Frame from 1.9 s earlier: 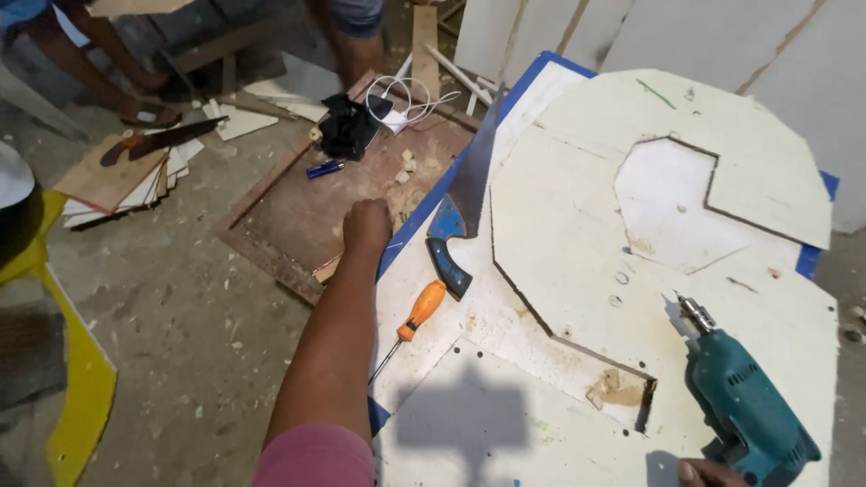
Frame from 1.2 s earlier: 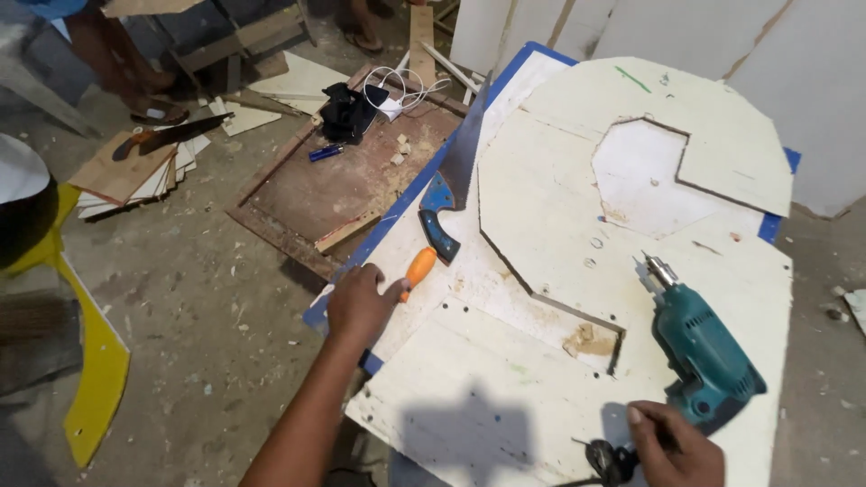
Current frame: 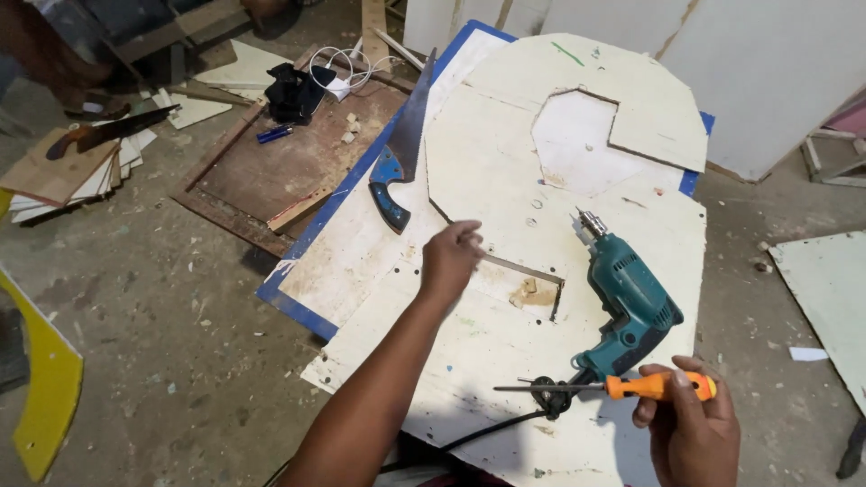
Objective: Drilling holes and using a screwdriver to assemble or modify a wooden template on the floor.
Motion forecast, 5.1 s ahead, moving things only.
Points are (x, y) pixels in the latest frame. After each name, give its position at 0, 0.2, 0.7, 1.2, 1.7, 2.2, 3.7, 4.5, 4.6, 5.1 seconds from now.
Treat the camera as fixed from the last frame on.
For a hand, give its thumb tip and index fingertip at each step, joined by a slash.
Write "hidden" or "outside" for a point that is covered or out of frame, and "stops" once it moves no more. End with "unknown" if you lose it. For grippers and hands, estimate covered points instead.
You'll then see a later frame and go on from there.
orange-handled screwdriver: (612, 387) (607, 403) (613, 414) (615, 414) (626, 272) (548, 232) (517, 196) (517, 201) (513, 201) (518, 209)
left hand: (477, 242)/(478, 224) (488, 240)/(494, 226) (481, 246)/(490, 225) (487, 248)/(495, 230) (490, 254)/(488, 250) (490, 254)/(490, 249) (491, 244)/(488, 242) stops
right hand: (681, 379)/(681, 362) (676, 393)/(671, 376) (685, 407)/(683, 390) (690, 406)/(687, 388) (686, 270)/(724, 248) (570, 212)/(582, 191) (513, 175)/(527, 145) (520, 183)/(533, 166) (533, 185)/(517, 163) (522, 188)/(521, 169)

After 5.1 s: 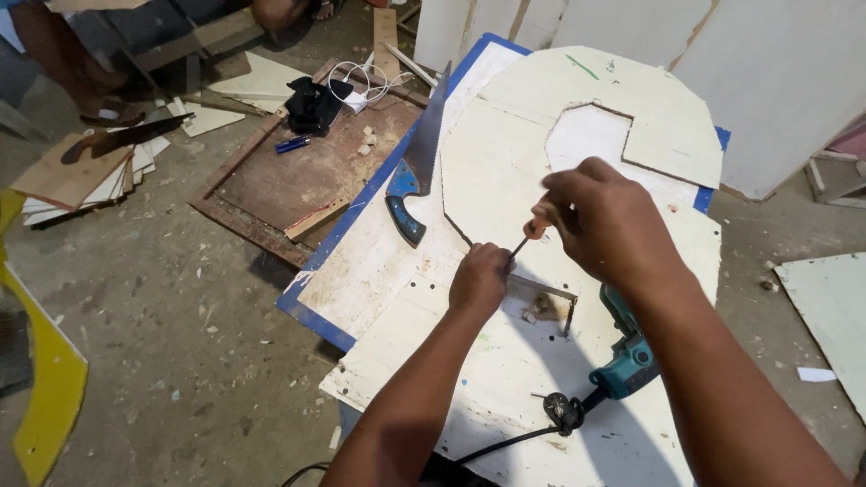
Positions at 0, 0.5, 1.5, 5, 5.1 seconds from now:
orange-handled screwdriver: (536, 227) (536, 229) (519, 247) (544, 228) (552, 209)
left hand: (507, 264)/(508, 263) (504, 264)/(505, 263) (511, 267)/(509, 265) (509, 272)/(487, 230) (547, 255)/(534, 217)
right hand: (547, 211)/(546, 192) (551, 226)/(540, 185) (508, 223)/(499, 195) (560, 182)/(544, 187) (542, 181)/(531, 189)

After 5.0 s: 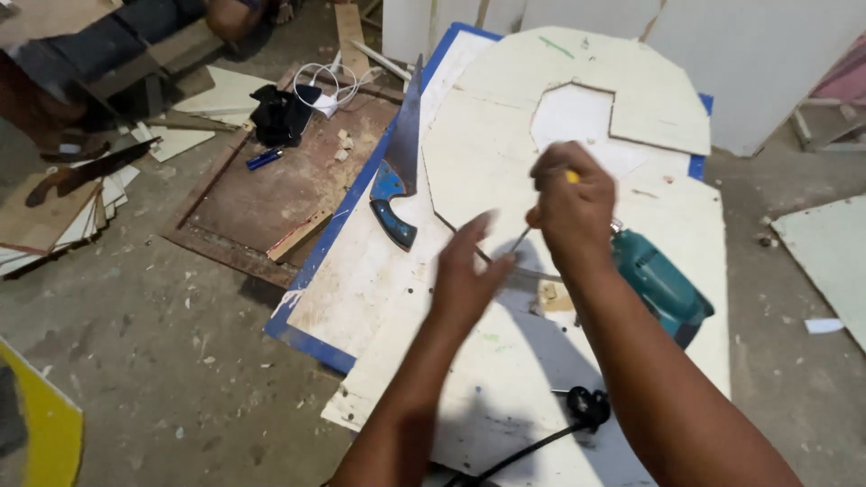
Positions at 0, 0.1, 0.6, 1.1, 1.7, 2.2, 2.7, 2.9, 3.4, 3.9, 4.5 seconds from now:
orange-handled screwdriver: (534, 216) (541, 195) (512, 199) hidden hidden hidden hidden hidden hidden hidden hidden
left hand: (502, 264)/(475, 223) (539, 243)/(522, 205) (542, 231)/(534, 209) (541, 191)/(543, 204) (577, 201)/(565, 217) (527, 208)/(534, 210) (480, 231)/(484, 235) (452, 259)/(454, 264) (456, 285)/(454, 291) (477, 286)/(471, 293) (597, 230)/(585, 240)
right hand: (546, 166)/(530, 174) (528, 167)/(517, 177) (519, 202)/(529, 192) (568, 207)/(568, 198) (568, 198)/(571, 185) (540, 206)/(551, 190) (517, 207)/(538, 194) (513, 187)/(535, 188) (540, 189)/(562, 188) (475, 185)/(467, 199) (525, 130)/(502, 141)

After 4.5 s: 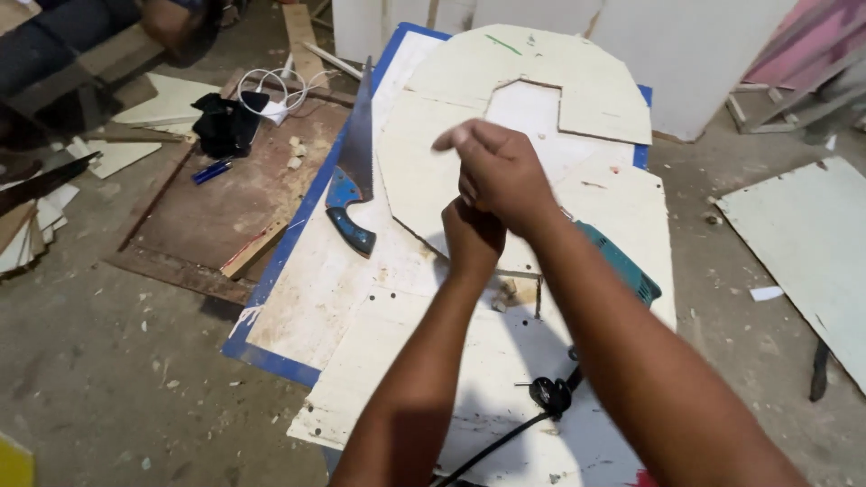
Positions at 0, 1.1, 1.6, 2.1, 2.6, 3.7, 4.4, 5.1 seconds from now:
left hand: (550, 227)/(539, 238) (497, 221)/(491, 227) (498, 214)/(494, 227) (499, 209)/(500, 224) (488, 208)/(491, 218) (483, 218)/(478, 219) (458, 193)/(476, 205) (477, 209)/(483, 222)
right hand: (461, 136)/(441, 148) (458, 186)/(434, 172) (454, 200)/(429, 187) (468, 152)/(447, 136) (480, 137)/(460, 122) (469, 130)/(444, 116) (471, 139)/(453, 119) (466, 153)/(444, 135)

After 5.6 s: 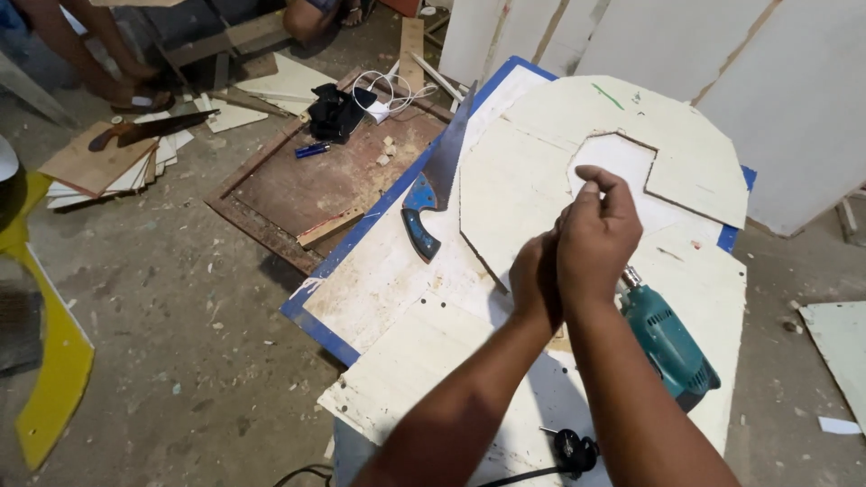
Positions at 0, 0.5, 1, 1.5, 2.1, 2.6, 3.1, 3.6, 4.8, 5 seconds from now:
orange-handled screwdriver: hidden hidden hidden (569, 234) (574, 268) (576, 250) (578, 233) (580, 216) (564, 246) (562, 248)
left hand: (569, 246)/(567, 253) (577, 241)/(574, 255) (571, 256)/(563, 266) (578, 260)/(571, 263) (577, 265)/(568, 271) (568, 247)/(568, 262) (566, 240)/(566, 254) (563, 243)/(562, 253) (560, 263)/(558, 268) (564, 263)/(559, 267)
right hand: (594, 189)/(580, 169) (599, 186)/(585, 162) (563, 209)/(549, 188) (537, 229)/(516, 202) (556, 232)/(543, 199) (561, 194)/(543, 176) (600, 182)/(587, 160) (565, 198)/(550, 171) (530, 242)/(508, 223) (562, 198)/(543, 179)

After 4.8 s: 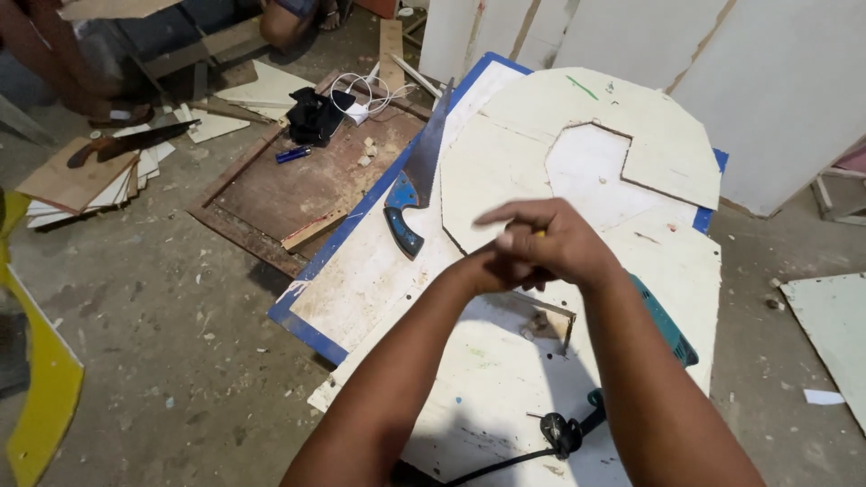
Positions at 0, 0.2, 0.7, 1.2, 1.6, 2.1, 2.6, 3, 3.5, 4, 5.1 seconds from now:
left hand: (538, 253)/(536, 258) (541, 252)/(536, 256) (546, 243)/(533, 265) (550, 258)/(525, 267) (518, 240)/(523, 257) (537, 248)/(528, 258) (537, 248)/(532, 257) (534, 246)/(539, 255) (541, 261)/(530, 275) (527, 254)/(529, 268) (552, 272)/(547, 266)
right hand: (503, 233)/(481, 215) (532, 188)/(513, 170) (505, 215)/(491, 190) (518, 200)/(489, 181) (521, 190)/(500, 166) (551, 186)/(535, 161) (515, 207)/(491, 185) (547, 189)/(533, 163) (517, 195)/(494, 177) (498, 234)/(474, 213) (513, 217)/(486, 199)

